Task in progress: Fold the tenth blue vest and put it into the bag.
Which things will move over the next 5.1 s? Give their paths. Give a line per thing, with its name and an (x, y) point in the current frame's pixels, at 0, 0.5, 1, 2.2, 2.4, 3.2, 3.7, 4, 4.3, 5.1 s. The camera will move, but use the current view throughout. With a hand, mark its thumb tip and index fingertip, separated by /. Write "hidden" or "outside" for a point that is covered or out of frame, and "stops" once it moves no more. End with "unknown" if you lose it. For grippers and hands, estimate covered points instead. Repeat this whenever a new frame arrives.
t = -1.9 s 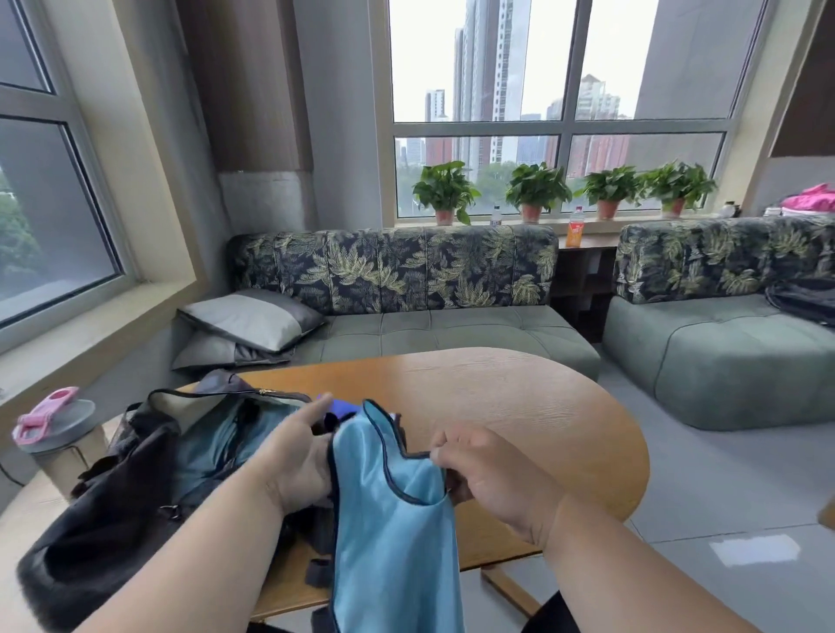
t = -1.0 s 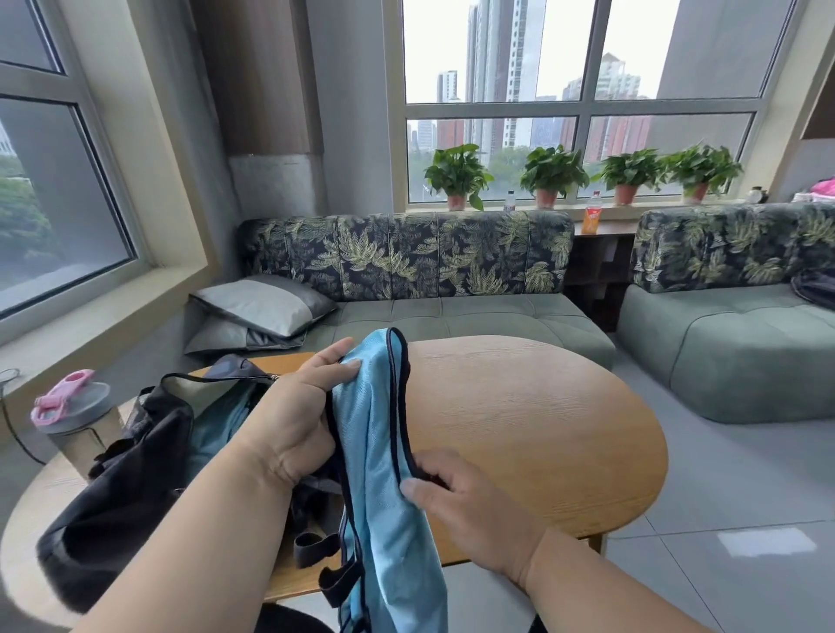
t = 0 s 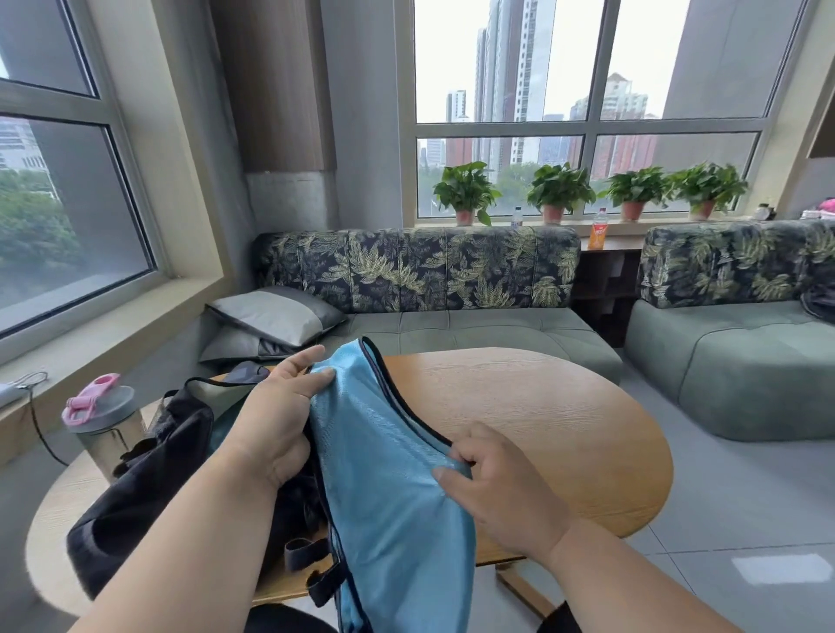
light blue vest with black trim: (394, 496) (435, 503) (405, 492) (442, 498) (440, 498) (419, 502) (445, 483) (450, 481) (450, 482) (422, 514)
left hand: (334, 372)/(331, 352) (335, 395)/(332, 380) (325, 366)/(326, 348) (356, 364)/(385, 382) (381, 421)/(425, 448) (384, 394)/(393, 413) (383, 444)/(454, 491) (404, 417)/(439, 433) (412, 430)/(440, 425) (365, 422)/(366, 424)
right hand: (437, 469)/(466, 483) (430, 443)/(469, 452) (450, 439)/(439, 420) (467, 409)/(425, 407) (462, 398)/(426, 400) (452, 439)/(420, 436) (463, 393)/(436, 395) (470, 393)/(436, 401) (472, 392)/(436, 401) (487, 430)/(496, 393)

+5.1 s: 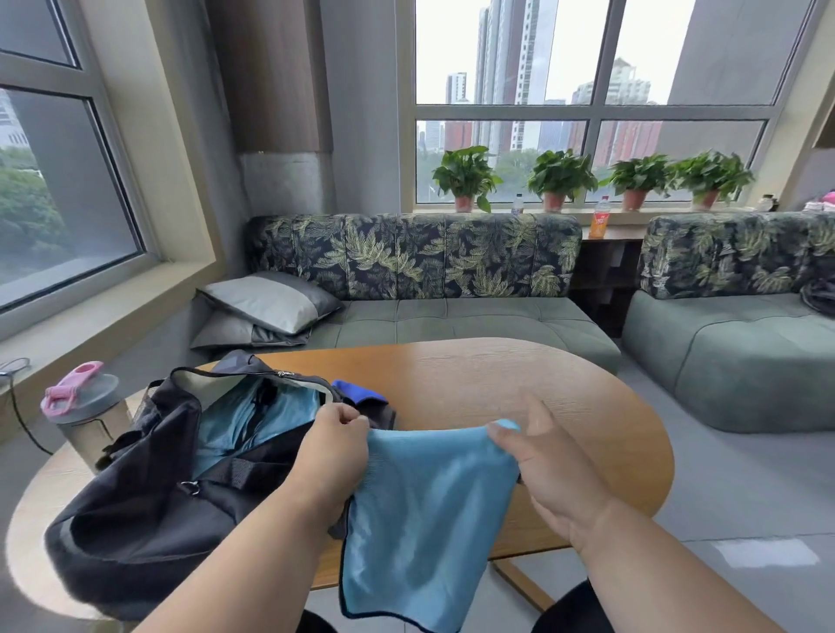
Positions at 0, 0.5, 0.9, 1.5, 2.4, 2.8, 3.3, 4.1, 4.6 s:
light blue vest with black trim: (420, 516) (477, 506) (485, 355) (465, 456) (467, 482) (472, 452) (473, 454) (501, 407) (458, 467)
left hand: (361, 417)/(362, 420) (405, 444)/(418, 431) (428, 285)/(415, 289) (410, 522)/(405, 516) (398, 498)/(405, 483) (406, 405)/(414, 403) (457, 455)/(449, 433) (425, 436)/(415, 416) (406, 490)/(396, 444)
right hand: (489, 428)/(499, 389) (520, 399)/(504, 405) (535, 263)/(527, 269) (521, 504)/(510, 495) (542, 517)/(535, 513) (530, 417)/(528, 430) (505, 443)/(522, 442) (525, 385)/(526, 374) (505, 520)/(480, 519)

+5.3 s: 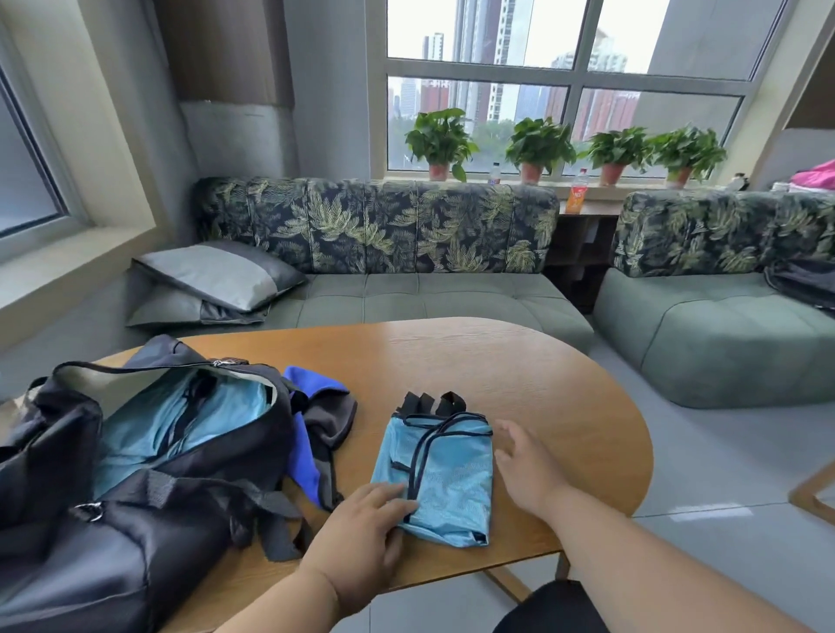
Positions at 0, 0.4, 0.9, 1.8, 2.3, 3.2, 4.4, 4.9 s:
light blue vest with black trim: (440, 472) (439, 474) (436, 471) (428, 484) (437, 498) (428, 507) (171, 422) (191, 422)
black duffel bag: (137, 496) (137, 496) (137, 496) (137, 496) (137, 496) (137, 496) (162, 514) (134, 513)
left hand: (397, 542)/(417, 518) (397, 522)/(414, 505) (402, 525)/(417, 493) (386, 525)/(394, 521) (404, 470)/(397, 490) (399, 473)/(389, 481) (94, 412)/(120, 399) unknown
right hand: (499, 449)/(493, 422) (494, 425)/(484, 435) (485, 421)/(482, 406) (449, 562)/(441, 521) (473, 480)/(462, 479) (464, 500)/(468, 494) (198, 406)/(192, 409) (151, 381)/(176, 397)

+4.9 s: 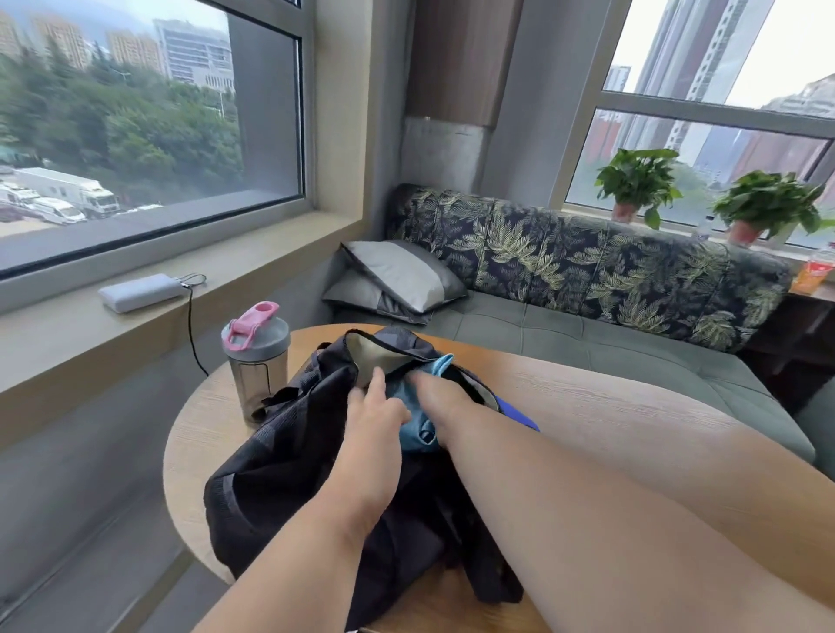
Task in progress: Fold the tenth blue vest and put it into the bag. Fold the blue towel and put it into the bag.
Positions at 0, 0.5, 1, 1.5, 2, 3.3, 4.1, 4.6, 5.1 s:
light blue vest with black trim: (416, 420) (427, 413) (415, 404) (421, 409) (403, 409) (697, 516) stops
black duffel bag: (353, 486) (327, 465) (321, 466) (328, 470) (319, 472) (704, 552) outside hidden hidden
blue and gray towel: (517, 416) (517, 416) (517, 416) (517, 416) (517, 416) (517, 416) outside (785, 515) (687, 482)
right hand: (398, 372)/(400, 389) (451, 388)/(451, 392) (446, 377)/(441, 371) (445, 387)/(440, 382) (398, 432)/(405, 392) (739, 548)/(721, 536) outside outside outside

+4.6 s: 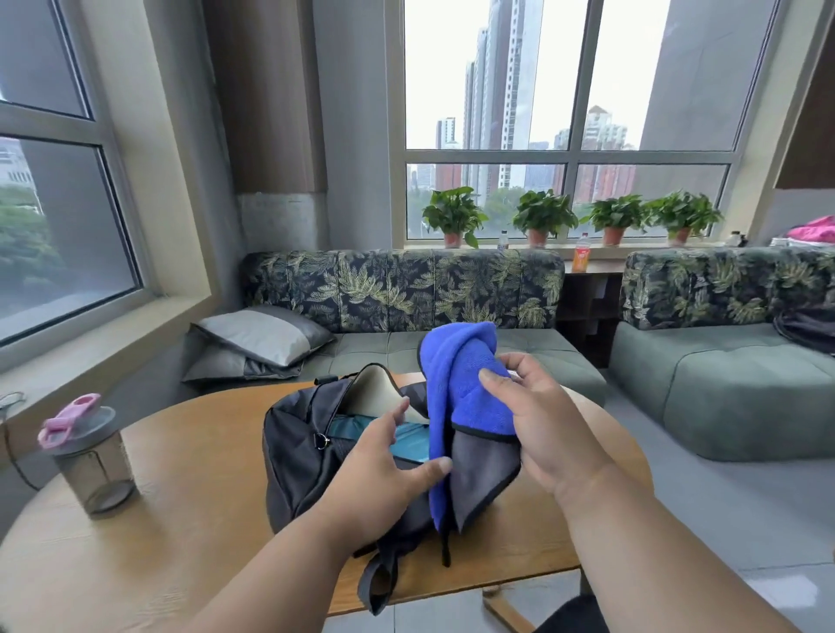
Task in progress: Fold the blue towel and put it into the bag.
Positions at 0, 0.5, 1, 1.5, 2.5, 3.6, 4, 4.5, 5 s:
blue and gray towel: (467, 418) (421, 426) (420, 529) (403, 498) (378, 546) (402, 566) (353, 540) (398, 550) (394, 555)
left hand: (444, 458)/(408, 398) (334, 416)/(348, 420) (387, 447)/(413, 456) (355, 444)/(385, 428) (349, 447)/(374, 455) (375, 469)/(350, 480) (357, 433)/(347, 447) (342, 457)/(332, 449) (331, 474)/(324, 462)
right hand: (477, 372)/(479, 368) (467, 397)/(472, 348) (425, 452)/(401, 409) (461, 427)/(413, 464) (423, 489)/(409, 474) (410, 477)/(415, 485) (407, 481)/(411, 485) (425, 426)/(433, 445) (419, 462)/(419, 446)

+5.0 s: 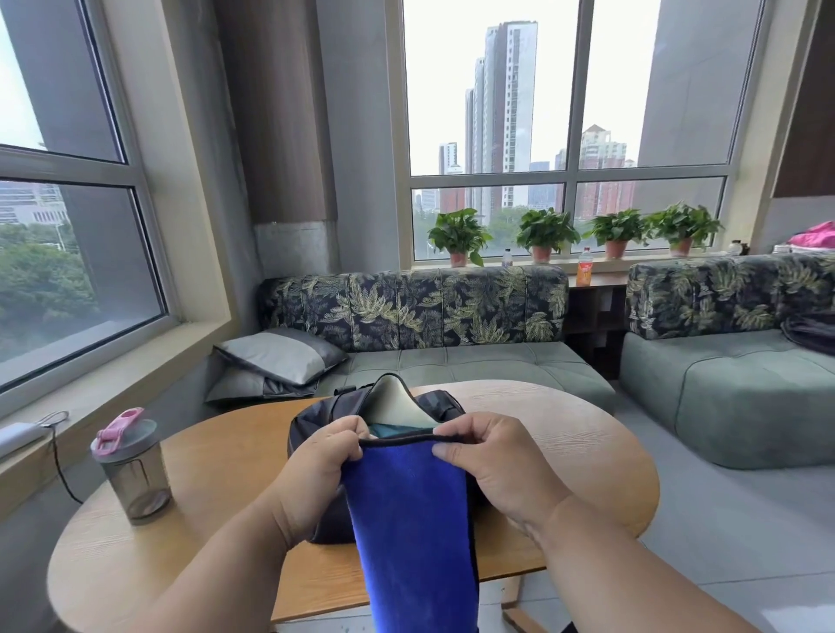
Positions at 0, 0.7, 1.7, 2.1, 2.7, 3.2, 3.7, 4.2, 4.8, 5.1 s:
blue and gray towel: (415, 529) (393, 515) (419, 497) (467, 490) (420, 467) (404, 491) (420, 476) (410, 465) (393, 481) (397, 477)
left hand: (359, 458)/(353, 448) (375, 423)/(371, 395) (386, 447)/(373, 410) (387, 449)/(388, 437) (392, 444)/(407, 435) (375, 425)/(387, 428) (371, 420)/(371, 435) (361, 397)/(398, 412) (367, 416)/(381, 428) (360, 420)/(377, 398)
right hand: (433, 449)/(433, 435) (421, 474)/(404, 475) (457, 455)/(444, 440) (473, 401)/(457, 400) (459, 427)/(456, 380) (434, 452)/(411, 456) (455, 425)/(435, 428) (451, 417)/(434, 411) (449, 416)/(428, 471) (454, 417)/(440, 458)

